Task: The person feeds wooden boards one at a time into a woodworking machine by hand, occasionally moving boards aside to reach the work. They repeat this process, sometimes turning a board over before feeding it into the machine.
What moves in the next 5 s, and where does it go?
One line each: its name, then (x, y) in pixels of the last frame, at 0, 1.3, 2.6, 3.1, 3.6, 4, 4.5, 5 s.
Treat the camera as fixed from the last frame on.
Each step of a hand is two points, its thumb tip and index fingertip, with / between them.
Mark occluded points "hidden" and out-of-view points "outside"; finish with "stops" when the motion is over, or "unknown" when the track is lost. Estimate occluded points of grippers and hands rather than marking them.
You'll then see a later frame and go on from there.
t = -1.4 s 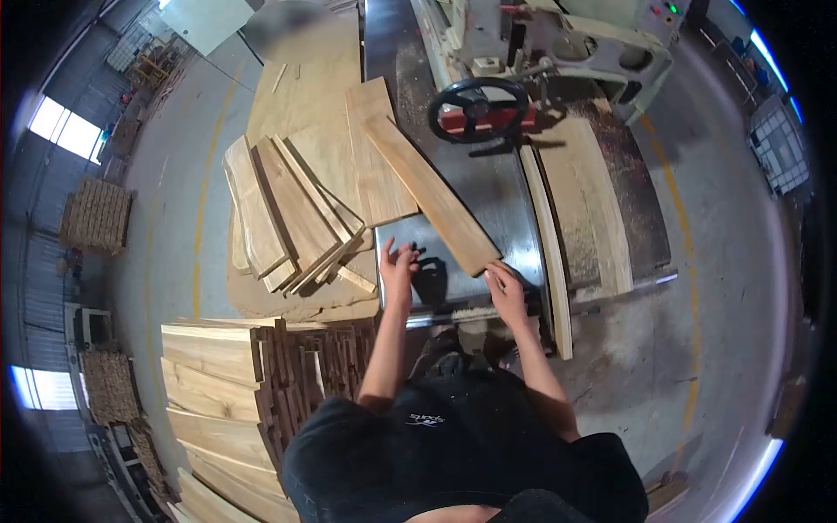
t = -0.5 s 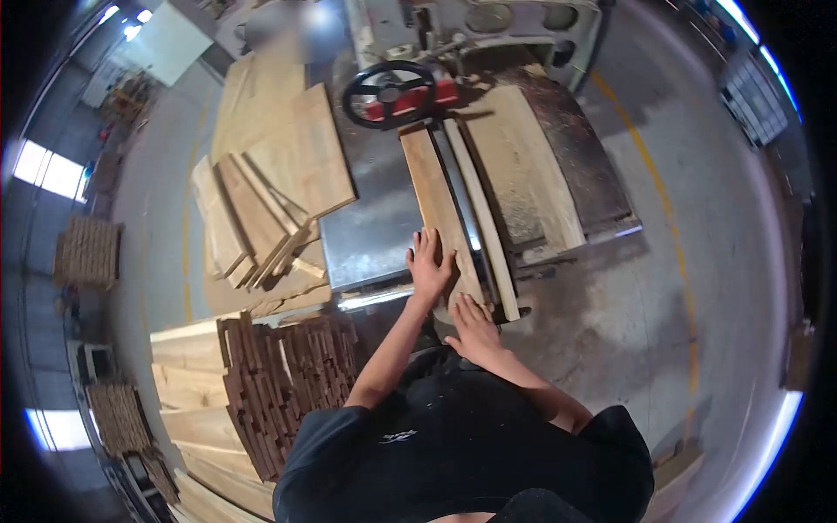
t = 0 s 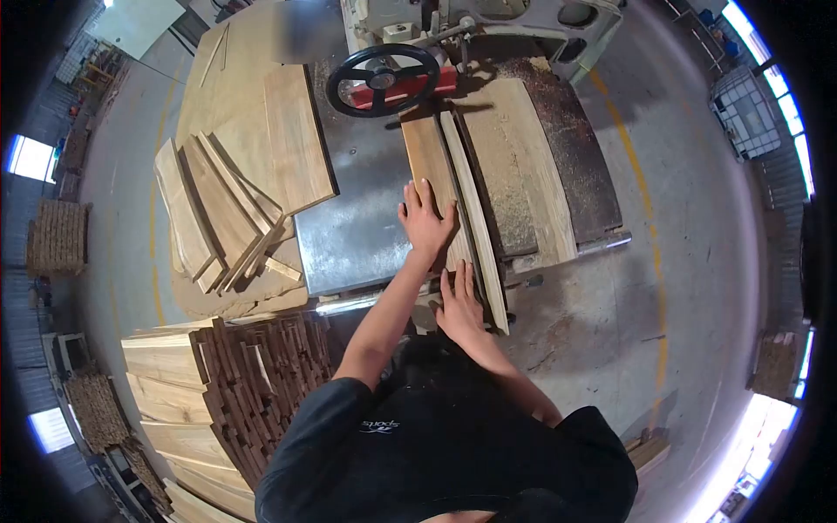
narrow brown board: (437, 196) (407, 122) hidden hidden hidden hidden hidden hidden
medium-width tan board: (298, 139) (319, 155) (424, 178) (420, 167) (416, 168) (408, 159) (395, 129) (394, 120)
left hand: (451, 205)/(421, 180) (345, 184)/(320, 179) (452, 207)/(418, 190) (447, 186)/(411, 169) (446, 187)/(410, 170) (440, 170)/(406, 159) (287, 175)/(271, 167) (205, 211)/(178, 217)
right hand: (437, 308)/(446, 271) (372, 175)/(401, 151) (444, 292)/(446, 268) (407, 279)/(438, 235) (410, 281)/(438, 243) (409, 265)/(443, 224) (397, 207)/(417, 166) (399, 182)/(411, 162)

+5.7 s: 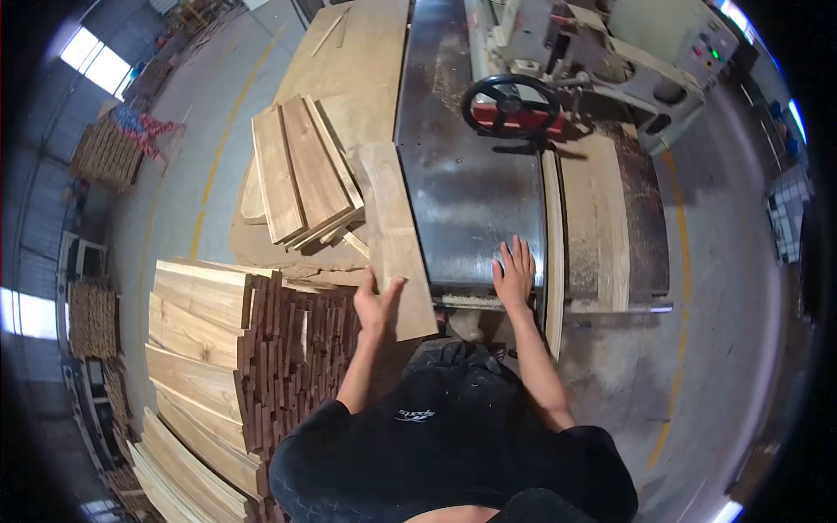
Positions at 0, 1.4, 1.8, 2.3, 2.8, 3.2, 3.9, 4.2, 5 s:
medium-width tan board: (505, 144) (505, 144) (505, 144) (505, 144) (505, 144) (505, 144) (446, 136) (476, 203) (526, 199)
pale wavy-edged board: (396, 238) (521, 222) (523, 217) (520, 212) (517, 181) (513, 166) hidden hidden hidden
left hand: (401, 280)/(369, 266) (531, 247)/(503, 211) (515, 234)/(502, 214) (517, 234)/(505, 212) (515, 181)/(511, 170) (465, 173)/(469, 173) (454, 164)/(443, 149) (488, 243)/(476, 223) (540, 227)/(528, 204)
right hand: (496, 261)/(504, 244) (497, 323)/(517, 290) (496, 320)/(516, 287) (497, 314)/(514, 286) (502, 253)/(525, 231) (508, 202)/(525, 185) (469, 275)/(481, 251) (489, 310)/(495, 291) (512, 300)/(518, 283)

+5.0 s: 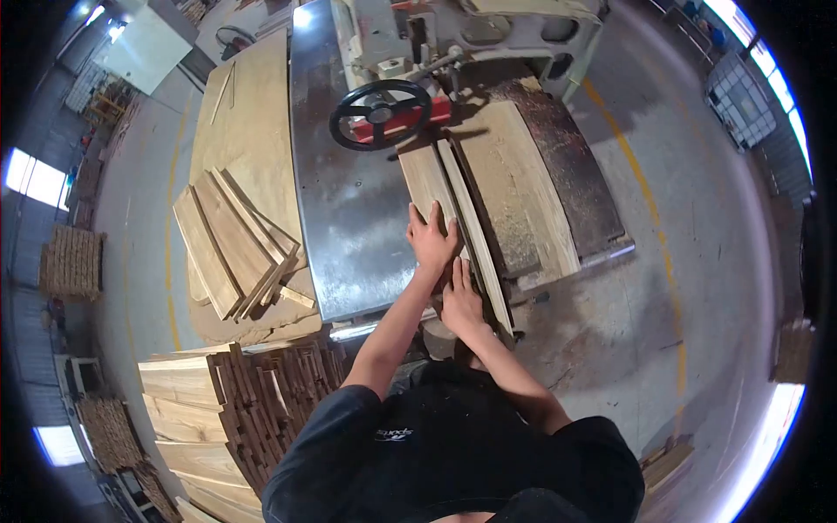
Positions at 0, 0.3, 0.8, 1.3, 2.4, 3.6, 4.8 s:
medium-width tan board: (430, 199) (404, 177) (408, 161) hidden hidden hidden hidden
narrow light board: (205, 254) (205, 254) (205, 254) (253, 263) (431, 242) (413, 254) (414, 205)
left hand: (453, 222)/(434, 202) (442, 191)/(422, 176) (240, 222)/(216, 226) (267, 279)/(258, 279) (456, 273)/(433, 260) (434, 295)/(401, 288) (407, 211)/(388, 207)
right hand: (448, 303)/(451, 283) (434, 263)/(437, 241) (411, 190)/(424, 167) (418, 264)/(421, 245) (450, 356)/(457, 325) (459, 336)/(463, 319) (439, 256)/(445, 243)

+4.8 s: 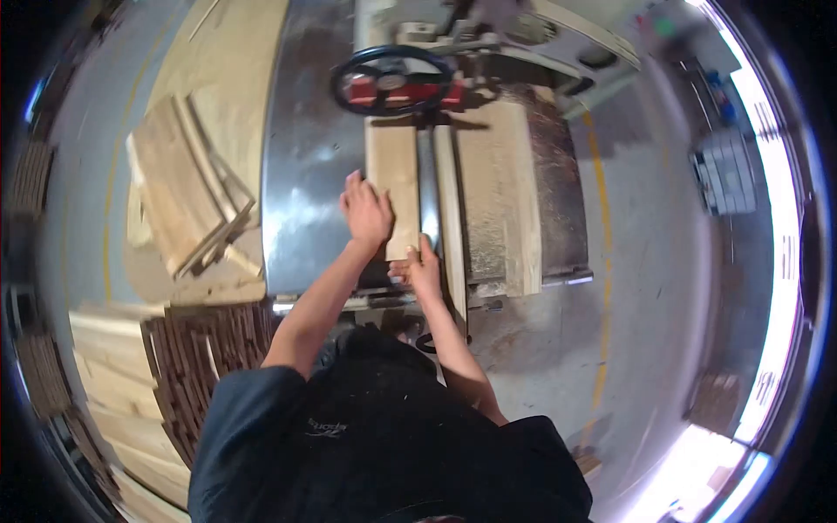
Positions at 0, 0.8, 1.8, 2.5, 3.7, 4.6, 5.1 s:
narrow light board: (394, 186) (381, 173) hidden hidden hidden hidden hidden
wide brown board with pale edge: (174, 183) (174, 183) (192, 183) (341, 227) (390, 186) (387, 168) (388, 152)
left hand: (385, 192)/(365, 181) (381, 176)/(362, 167) (196, 192)/(168, 207) (363, 294)/(326, 272) (402, 201)/(369, 181) (392, 187)/(367, 171) (389, 168)/(366, 155)
right hand: (408, 248)/(415, 234) (410, 231)/(422, 219) (397, 172)/(407, 162) (357, 337)/(361, 307) (399, 300)/(404, 262) (385, 295)/(403, 254) (378, 266)/(399, 230)

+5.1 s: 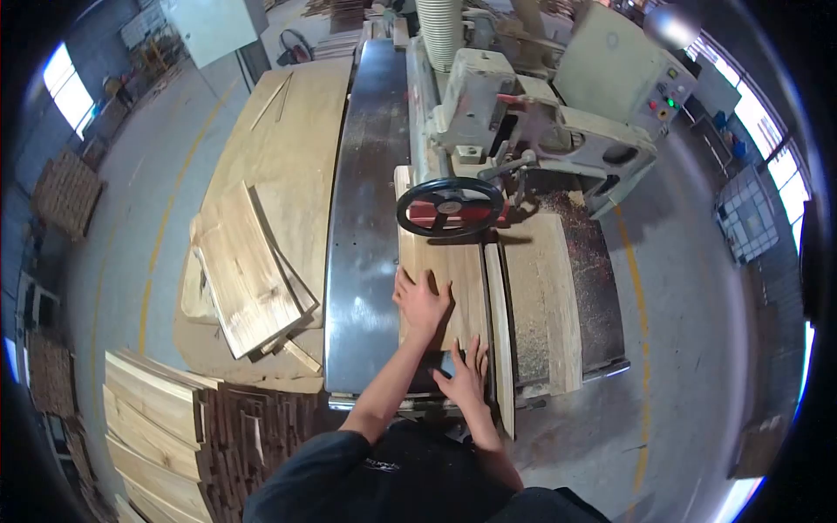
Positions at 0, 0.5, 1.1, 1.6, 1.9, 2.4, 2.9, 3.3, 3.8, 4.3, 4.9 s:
narrow light board: hidden (341, 98) (355, 254) (402, 346) (453, 371) (482, 344) (470, 307) (463, 296) (448, 284) (451, 255) hidden
wide brown board with pale edge: (443, 268) (427, 238) (382, 62) stops
left hand: (446, 284)/(426, 272) (342, 266)/(335, 262) (349, 271)/(369, 262) (408, 372)/(393, 357) (449, 402)/(439, 387) (484, 351)/(471, 327) (483, 313)/(467, 286) (482, 312)/(466, 286) (448, 291)/(437, 272) (384, 327)/(384, 317) (368, 266)/(357, 253)
right hand: (434, 372)/(454, 340) (432, 307)/(455, 276) (430, 377)/(441, 352) (424, 420)/(428, 411) (426, 455)/(441, 424) (454, 430)/(474, 399) (440, 395)/(469, 364) (447, 397)/(467, 367) (445, 355)/(465, 326) (439, 291)/(464, 268) (422, 360)/(429, 347)

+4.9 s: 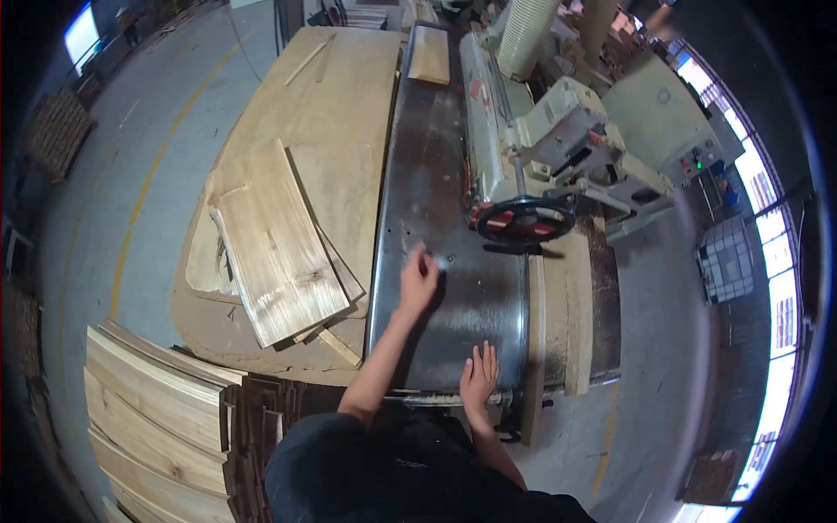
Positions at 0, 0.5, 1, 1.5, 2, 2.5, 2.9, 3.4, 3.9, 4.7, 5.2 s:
wide brown board with pale edge: (429, 55) (413, 146) (434, 283) (468, 360) (469, 349) (482, 327) (479, 290) (485, 258) (475, 201) (475, 201) hidden
wide pale knotty board: (276, 245) (276, 245) (276, 245) (276, 245) (276, 245) (276, 245) (276, 245) (276, 245) (275, 240) (426, 340) (475, 341)
left hand: (433, 261)/(421, 245) (414, 185)/(395, 169) (452, 370)/(432, 352) (479, 442)/(472, 428) (482, 405)/(468, 381) (491, 375)/(477, 347) (495, 327)/(480, 297) (477, 261)/(457, 246) (268, 305)/(247, 303) (426, 446)/(391, 403) (457, 443)/(431, 388)
right hand: (470, 359)/(476, 346) (467, 366)/(477, 349) (480, 416)/(485, 398) (489, 451)/(483, 437) (489, 430)/(489, 415) (500, 406)/(501, 393) (505, 361)/(506, 351) (507, 303)/(508, 300) (502, 276)/(505, 269) (481, 416)/(472, 415) (501, 430)/(488, 430)

